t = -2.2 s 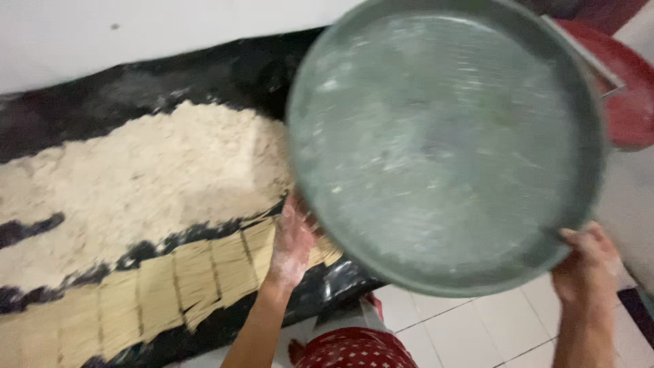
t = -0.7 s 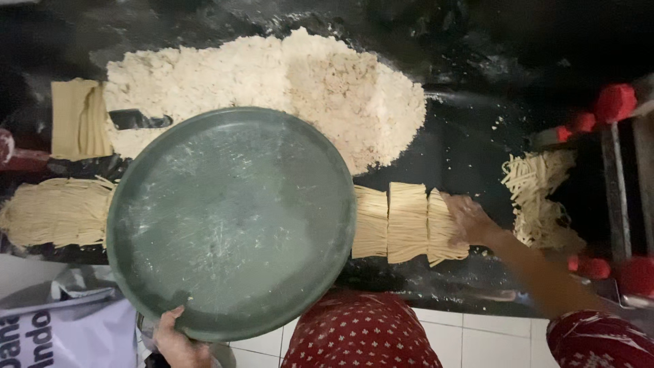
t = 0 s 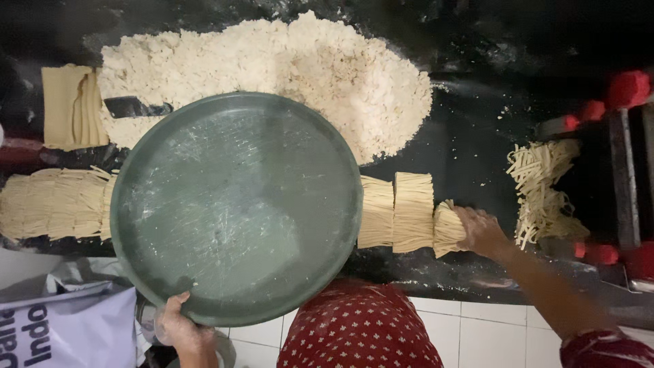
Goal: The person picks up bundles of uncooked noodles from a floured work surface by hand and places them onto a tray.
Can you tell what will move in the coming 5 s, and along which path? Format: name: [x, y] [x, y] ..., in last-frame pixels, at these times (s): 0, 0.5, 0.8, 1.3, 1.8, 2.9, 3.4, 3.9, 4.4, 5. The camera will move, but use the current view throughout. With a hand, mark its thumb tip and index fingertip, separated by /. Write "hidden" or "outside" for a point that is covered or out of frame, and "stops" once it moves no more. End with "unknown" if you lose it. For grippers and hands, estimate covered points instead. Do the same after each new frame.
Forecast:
round green tray: [236, 209] [240, 208] [238, 208] [223, 211] [241, 196] [261, 179] [257, 165] [217, 172] [196, 194] [191, 214]
bundle of uncooked noodles: [449, 228] [450, 231] [451, 230] [458, 217] [410, 200] [241, 243] [233, 234] [181, 292] stops
small clump of noodle strands: hidden hidden hidden [453, 246] [453, 246] [453, 246] [453, 246] [453, 246] [450, 242] [465, 233]
left hand: [189, 297]/[178, 284] [190, 297]/[186, 295] [186, 297]/[179, 285] [183, 309]/[180, 307] [195, 282]/[200, 274] [181, 260]/[208, 254] [173, 264]/[192, 252] [142, 287]/[179, 242] [135, 312]/[162, 260] [132, 333]/[157, 283]
right hand: [458, 245]/[454, 207] [462, 245]/[456, 213] [466, 249]/[454, 207] [466, 230]/[463, 213] [459, 215]/[434, 193] [233, 263]/[243, 224] [234, 215]/[244, 192] [443, 226]/[442, 214] [463, 252]/[462, 239] [474, 235]/[483, 237]

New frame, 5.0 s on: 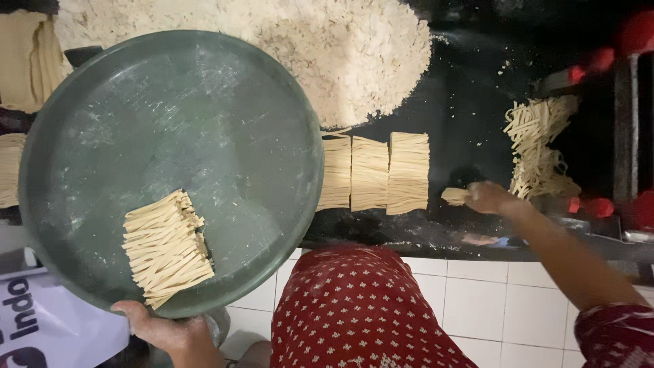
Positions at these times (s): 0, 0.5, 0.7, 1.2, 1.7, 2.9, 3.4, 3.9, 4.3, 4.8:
round green tray: [171, 174] [167, 187] [166, 188] [172, 188] [174, 185] [182, 185] [184, 186] [177, 184] [225, 160] [240, 151]
small clump of noodle strands: [456, 195] [418, 163] hidden hidden hidden hidden hidden hidden hidden hidden
bundle of uncooked noodles: [408, 173] [408, 173] [408, 173] [406, 171] [403, 181] [407, 180] [425, 173] [468, 150] [228, 139] [108, 181]
left hand: [114, 298]/[139, 247] [111, 316]/[138, 262] [111, 315]/[138, 262] [115, 315]/[141, 266] [115, 304]/[146, 258] [113, 308]/[144, 260] [121, 310]/[146, 262] [132, 297]/[169, 248] [173, 266]/[189, 250] [165, 250]/[191, 246]
right hand: [465, 197]/[473, 198] [415, 182]/[412, 161] [425, 186]/[419, 165] [414, 198]/[403, 142] [421, 221]/[399, 170] [420, 189]/[419, 164] [434, 187]/[439, 157] [508, 151]/[495, 142] [336, 121]/[329, 118] [207, 194]/[187, 136]

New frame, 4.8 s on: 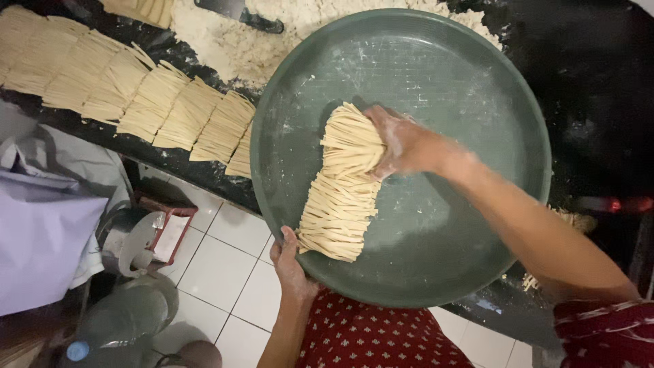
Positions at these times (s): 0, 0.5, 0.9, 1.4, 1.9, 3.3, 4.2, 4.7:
round green tray: [401, 157] [407, 160] [398, 156] [284, 131] [230, 148] [263, 145] [249, 147] [252, 145]
bundle of uncooked noodles: [352, 141] [375, 137] [371, 126] [236, 115] stops
bundle of uncooked noodles: [430, 216] [430, 216] [430, 216] [430, 216] [425, 216] [427, 222] [424, 225] [443, 231]
left hand: [284, 218]/[295, 223] [287, 214]/[301, 223] [268, 212]/[272, 220] [168, 227]/[207, 197] [141, 271]/[179, 221] [147, 238]/[178, 204] [135, 234]/[164, 205] [145, 230]/[185, 201]
right hand: [366, 183]/[363, 124] [366, 148]/[376, 125] [378, 118]/[383, 115] [518, 56]/[520, 63] [416, 254]/[433, 199] [421, 231]/[442, 216] [420, 233]/[434, 223] [450, 248]/[450, 245]

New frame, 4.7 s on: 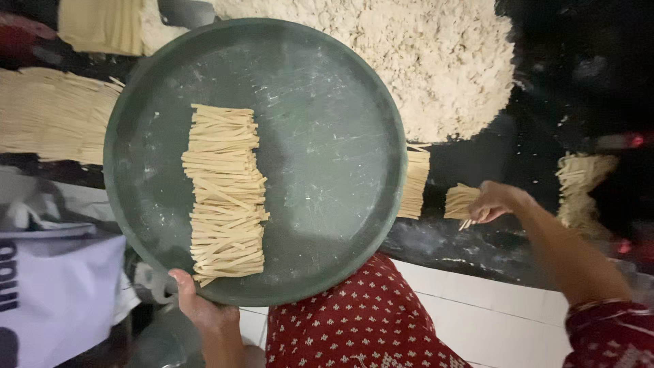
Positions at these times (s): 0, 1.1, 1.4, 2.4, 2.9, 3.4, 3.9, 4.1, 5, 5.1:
round green tray: [255, 162] [324, 147] [323, 144] [151, 152] [157, 153] [163, 153] [170, 153] [182, 153] [203, 142] [198, 142]
bundle of uncooked noodles: [463, 202] [247, 56] [258, 51] [148, 49] stops
bundle of uncooked noodles: [414, 184] [414, 184] [414, 184] [414, 184] [404, 175] [404, 176] [403, 187] [404, 192] [407, 200] [408, 200]
left hand: [173, 272]/[203, 233] [212, 239]/[221, 243] [200, 236]/[214, 221] [56, 277]/[100, 231] unknown
right hand: [471, 217]/[471, 213] [286, 87]/[278, 53] [280, 51]/[318, 4] [405, 192]/[405, 159] [415, 206]/[405, 147] [412, 207]/[410, 151] [409, 206]/[412, 172] [410, 204]/[415, 183] [406, 220]/[424, 194] [406, 215]/[421, 199]

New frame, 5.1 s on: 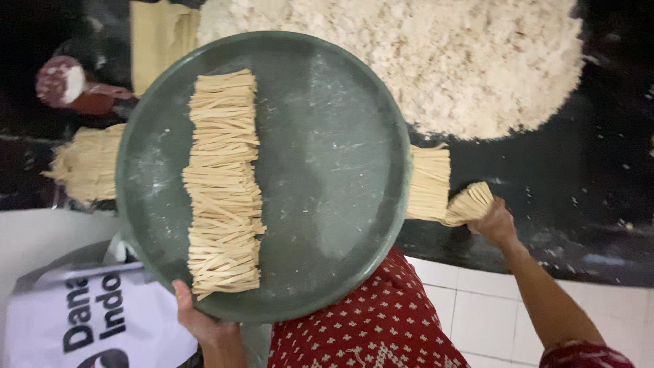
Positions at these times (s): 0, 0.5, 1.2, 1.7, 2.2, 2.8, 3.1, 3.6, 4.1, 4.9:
round green tray: [263, 177] [268, 175] [312, 174] [313, 174] [314, 171] [316, 167] [403, 177] [560, 224] [574, 221] [575, 218]
bundle of uncooked noodles: [469, 203] [502, 200] [291, 19] [234, 57] [230, 51] [642, 162] stops
left hand: [178, 281]/[198, 248] [186, 277]/[204, 246] [216, 267]/[230, 241] [225, 266]/[239, 258] [222, 267]/[224, 243] [211, 252]/[231, 231] [288, 217]/[306, 205] [451, 204]/[454, 201] [494, 196]/[482, 196] [412, 213]/[413, 222]
right hand: [469, 220]/[484, 201] [509, 216]/[509, 211] [343, 60]/[312, 25] [252, 85]/[257, 58] [244, 71]/[265, 61] [436, 1]/outside [573, 202]/[562, 193] outside outside [441, 161]/[437, 147]

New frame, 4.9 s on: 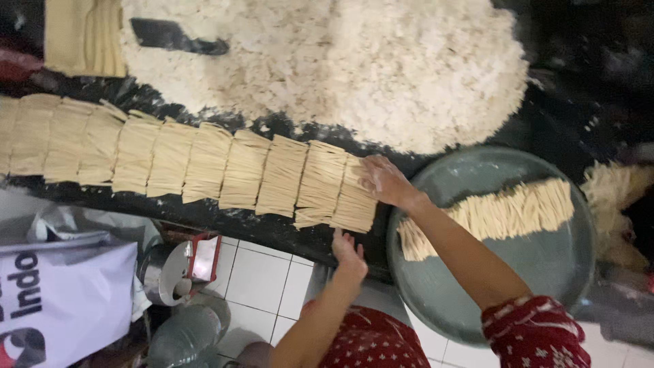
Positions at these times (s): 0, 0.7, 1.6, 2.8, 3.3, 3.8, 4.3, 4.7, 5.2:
bundle of uncooked noodles: [357, 195] [358, 206] [359, 203] [434, 271] [439, 273] stops
bundle of uncooked noodles: [320, 185] [320, 185] [320, 185] [320, 185] [320, 185] [314, 186] [309, 192] [314, 193] [392, 201]
left hand: [336, 225]/[341, 232] [347, 199]/[339, 215] [358, 206]/[349, 204] [438, 267]/[421, 262] [305, 224]/[312, 232] [309, 194]/[313, 211] [299, 190]/[297, 204] [309, 198]/[298, 205] [385, 213]/[376, 207]
right hand: [363, 178]/[363, 162] [354, 212]/[366, 200] [357, 212]/[368, 200] [449, 264]/[462, 258] [382, 203]/[391, 183] [307, 186]/[324, 165] [311, 211]/[326, 194] [313, 207]/[330, 195] [384, 218]/[396, 204]

